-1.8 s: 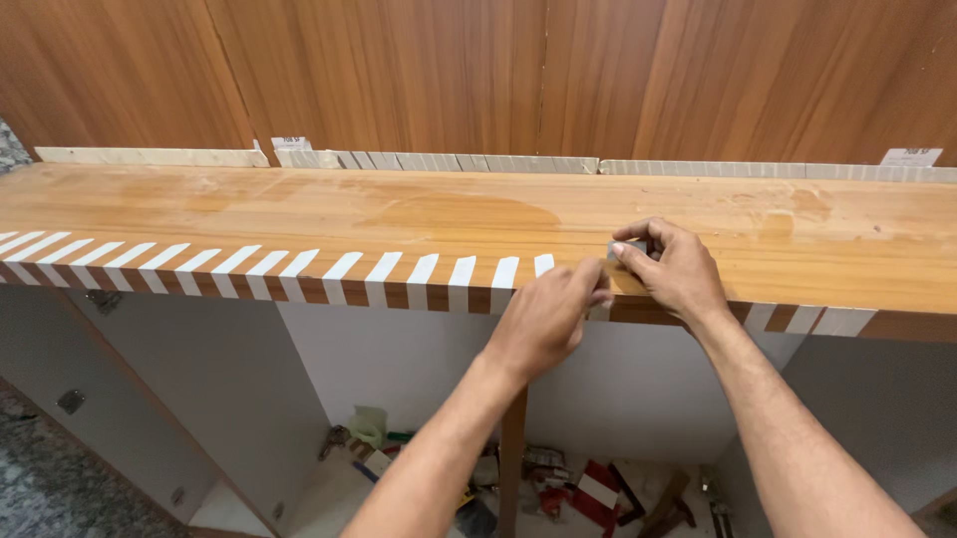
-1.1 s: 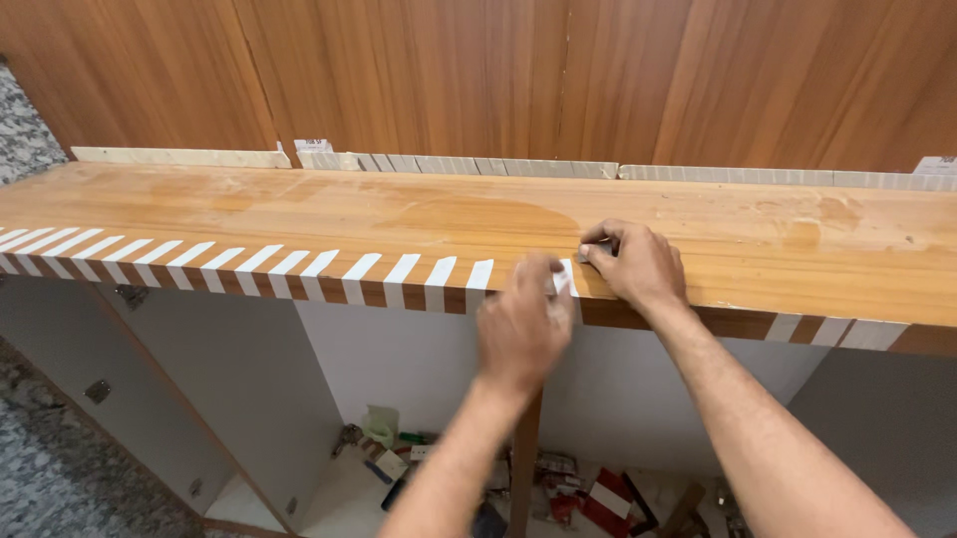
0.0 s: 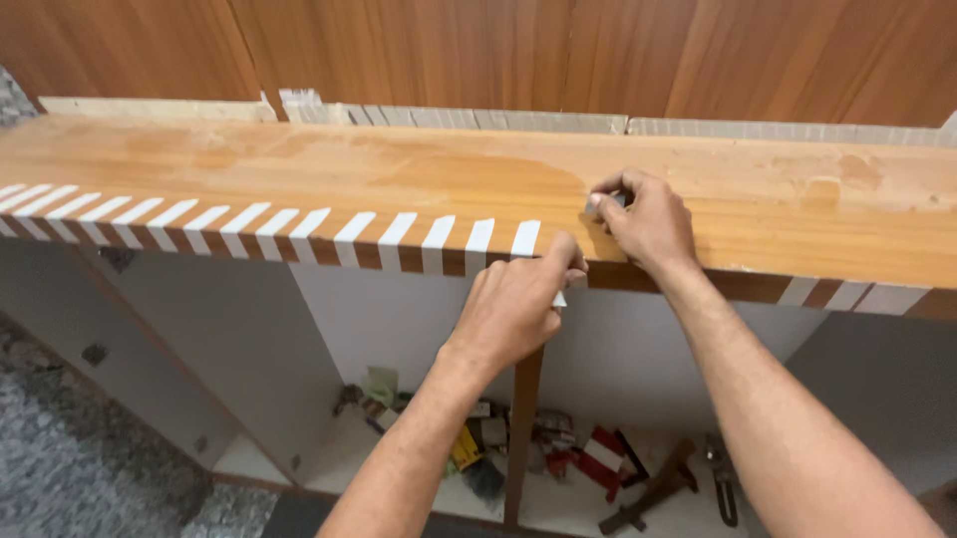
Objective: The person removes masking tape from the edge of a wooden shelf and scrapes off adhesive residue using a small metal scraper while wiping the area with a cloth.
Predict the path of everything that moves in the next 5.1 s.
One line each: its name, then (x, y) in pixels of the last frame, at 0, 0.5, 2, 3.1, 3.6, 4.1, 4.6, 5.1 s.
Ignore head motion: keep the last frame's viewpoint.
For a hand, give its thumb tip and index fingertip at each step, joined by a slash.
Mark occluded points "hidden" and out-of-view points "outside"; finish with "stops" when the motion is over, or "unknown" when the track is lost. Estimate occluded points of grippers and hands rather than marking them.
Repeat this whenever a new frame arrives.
small metal scraper blade: (597, 205) (598, 206) (566, 222) (574, 214) stops
crumpled wad of white masking tape: (559, 299) (561, 345) (503, 192) (530, 294) (530, 389) (541, 346) (541, 345) (532, 345)
left hand: (547, 293)/(567, 262) (561, 290)/(560, 284) (515, 197)/(528, 181) (532, 272)/(531, 264) (538, 361)/(535, 354) (540, 285)/(537, 295) (537, 296)/(533, 299) (531, 293)/(528, 294)
right hand: (596, 198)/(597, 197) (596, 202)/(600, 200) (567, 220)/(571, 216) (572, 205)/(577, 205) stops

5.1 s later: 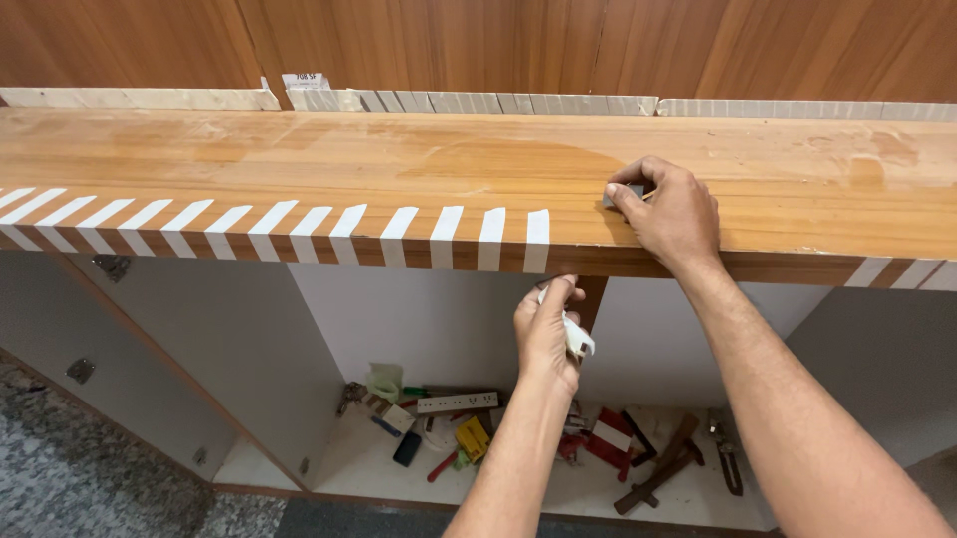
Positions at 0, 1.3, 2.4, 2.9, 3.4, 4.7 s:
small metal scraper blade: (615, 197) (614, 194) (579, 197) (580, 192) (582, 196) hidden
crumpled wad of white masking tape: (574, 335) (553, 335) hidden hidden hidden (553, 358)
left hand: (572, 281)/(567, 282) (531, 303)/(528, 301) (556, 210)/(548, 203) (560, 201)/(548, 196) (552, 268)/(548, 263) (541, 277)/(532, 287)
right hand: (611, 189)/(618, 188) (615, 187)/(616, 187) (586, 185)/(590, 187) (582, 182)/(589, 185) (584, 185)/(589, 184) (571, 258)/(580, 246)

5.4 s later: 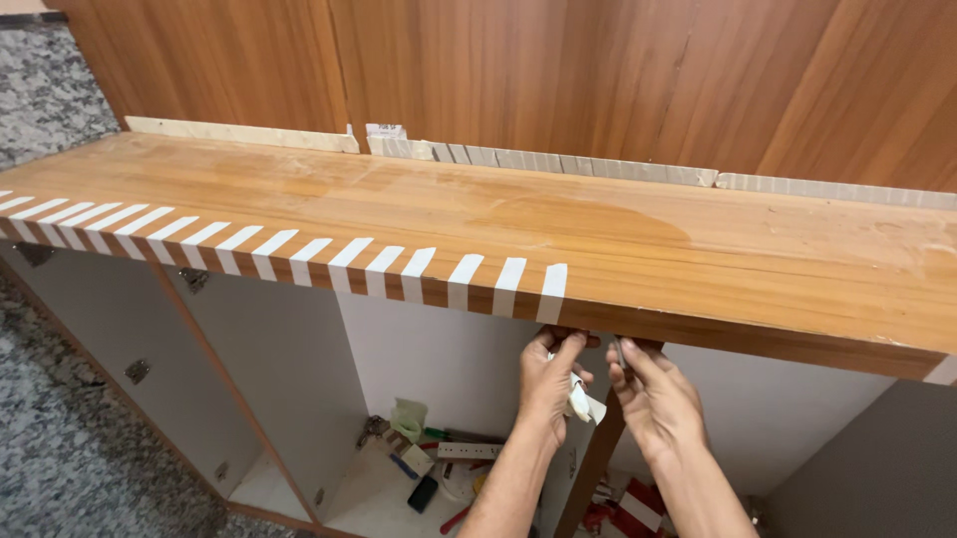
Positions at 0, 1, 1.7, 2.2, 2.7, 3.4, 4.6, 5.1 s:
small metal scraper blade: (619, 353) (627, 356) (618, 277) (585, 271) (583, 266) (585, 253) (579, 256) (577, 259)
crumpled wad of white masking tape: (582, 400) (600, 403) (615, 384) (611, 384) (547, 421) hidden hidden (493, 416)
left hand: (582, 334)/(570, 328) (583, 337)/(586, 342) (576, 332)/(559, 315) (581, 335)/(564, 324) (517, 343)/(526, 346) (556, 270)/(557, 261) (505, 350)/(515, 337) (511, 354)/(497, 350)
right hand: (630, 347)/(629, 346) (637, 360)/(639, 344) (629, 280)/(632, 270) (586, 266)/(585, 260) (580, 256)/(585, 246) (587, 245)/(589, 246) (584, 254)/(586, 255) (579, 253)/(584, 252)

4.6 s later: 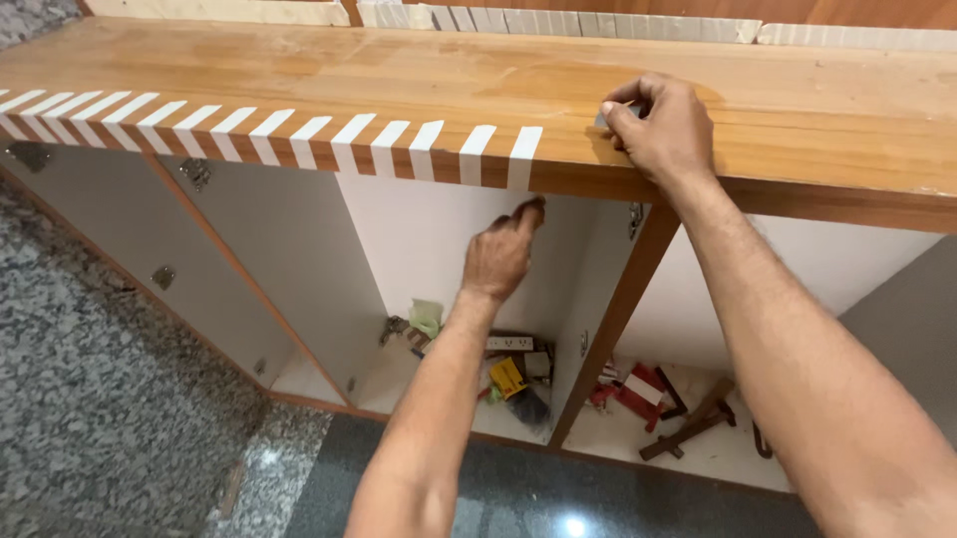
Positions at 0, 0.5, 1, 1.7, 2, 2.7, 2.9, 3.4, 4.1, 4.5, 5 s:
small metal scraper blade: (604, 118) (602, 120) (600, 132) (563, 124) (572, 113) (585, 107) (581, 99) (542, 127) (538, 102) (537, 117) (528, 121)
crumpled wad of white masking tape: hidden (511, 295) (472, 83) (519, 111) (527, 130) (519, 230) (524, 247) (536, 267) (488, 124) (503, 109) (496, 249)
left hand: (523, 233)/(533, 219) (529, 232)/(513, 228) (501, 97)/(488, 63) (540, 134)/(536, 118) (536, 141)/(538, 130) (505, 223)/(521, 214) (506, 255)/(519, 232) (524, 261)/(512, 260) (492, 143)/(490, 122) (494, 124)/(490, 108) (483, 247)/(488, 244)
right hand: (609, 114)/(612, 116) (604, 111)/(610, 112) (603, 116)/(609, 116) (564, 117)/(575, 117) (571, 96)/(574, 108) (587, 84)/(597, 92) (582, 89)/(594, 95) (541, 112)/(551, 113) (536, 89)/(542, 103) (533, 107)/(544, 118) (526, 107)/(540, 115)

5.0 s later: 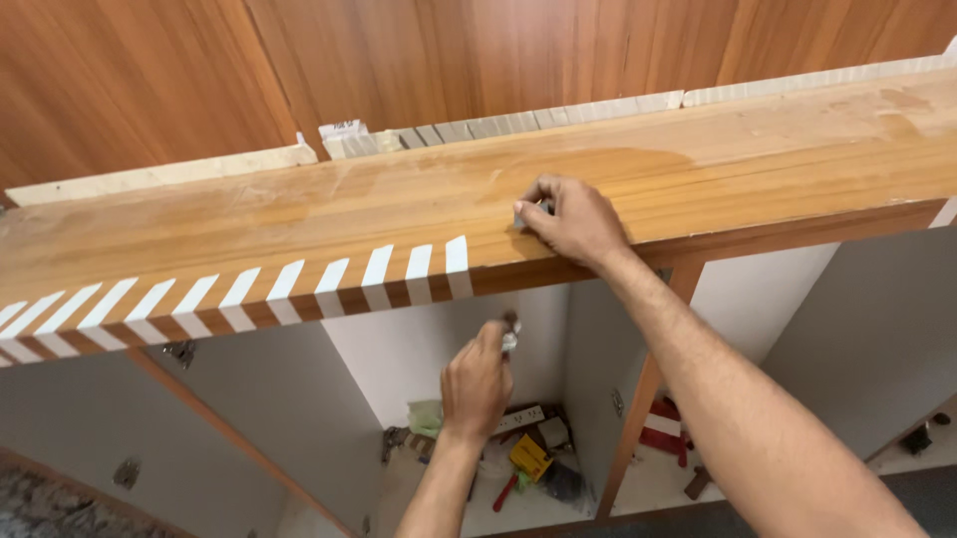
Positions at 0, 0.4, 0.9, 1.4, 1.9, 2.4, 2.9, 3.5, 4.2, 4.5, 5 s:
small metal scraper blade: (522, 218) (507, 211) (487, 221) (486, 203) (482, 204) (467, 221) (468, 199) (462, 210) (473, 223) (462, 225) (421, 208)
crumpled wad of white masking tape: (510, 338) (493, 328) (413, 216) (440, 290) (465, 355) (452, 348) (442, 353) (430, 360) (428, 360) (370, 321) (348, 298)
left hand: (497, 338)/(501, 334) (513, 327)/(486, 333) (438, 195)/(426, 196) (461, 237)/(459, 229) (471, 340)/(466, 342) (468, 334)/(452, 339) (435, 241)/(434, 228) (436, 343)/(432, 344) (442, 342)/(426, 335) (392, 224)/(382, 201) (397, 249)/(399, 238)
right hand: (519, 207)/(529, 211) (504, 209)/(513, 211) (482, 212)/(489, 212) (484, 192)/(490, 201) (480, 197)/(489, 200) (463, 216)/(473, 213) (463, 187)/(467, 195) (460, 197)/(469, 204) (464, 209)/(476, 212) (452, 214)/(465, 215) (415, 200)/(427, 211)

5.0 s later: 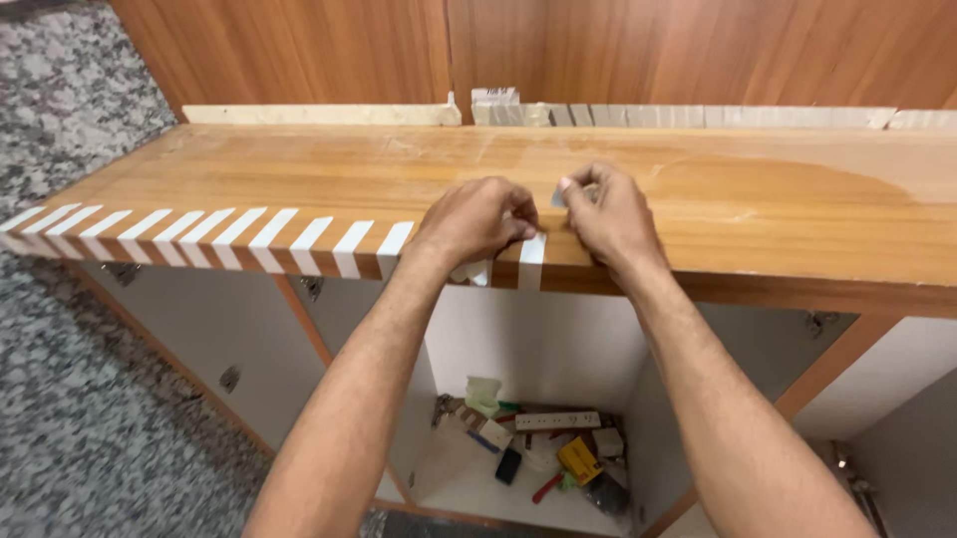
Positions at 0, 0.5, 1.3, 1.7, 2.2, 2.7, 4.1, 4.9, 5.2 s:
small metal scraper blade: (559, 196) (552, 206) (550, 226) (556, 205) (544, 213) (529, 229) (515, 208) (498, 212) (482, 224)
crumpled wad of white masking tape: (474, 273) (501, 430) (488, 371) (462, 293) (450, 353) hidden (462, 258) (444, 341) (439, 366)
left hand: (532, 233)/(535, 223) (515, 345)/(513, 340) (486, 293)/(474, 300) (516, 239)/(519, 223) (488, 278)/(496, 270) (535, 322)/(509, 316) (470, 256)/(461, 233) (464, 388)/(443, 355) (428, 317)/(426, 311)
right hand: (557, 186)/(563, 199) (553, 195)/(562, 200) (544, 210)/(556, 212) (553, 193)/(557, 205) (546, 200)/(554, 212) (523, 212)/(534, 214) (511, 192)/(521, 198) (489, 199)/(499, 205) (472, 209)/(487, 209)

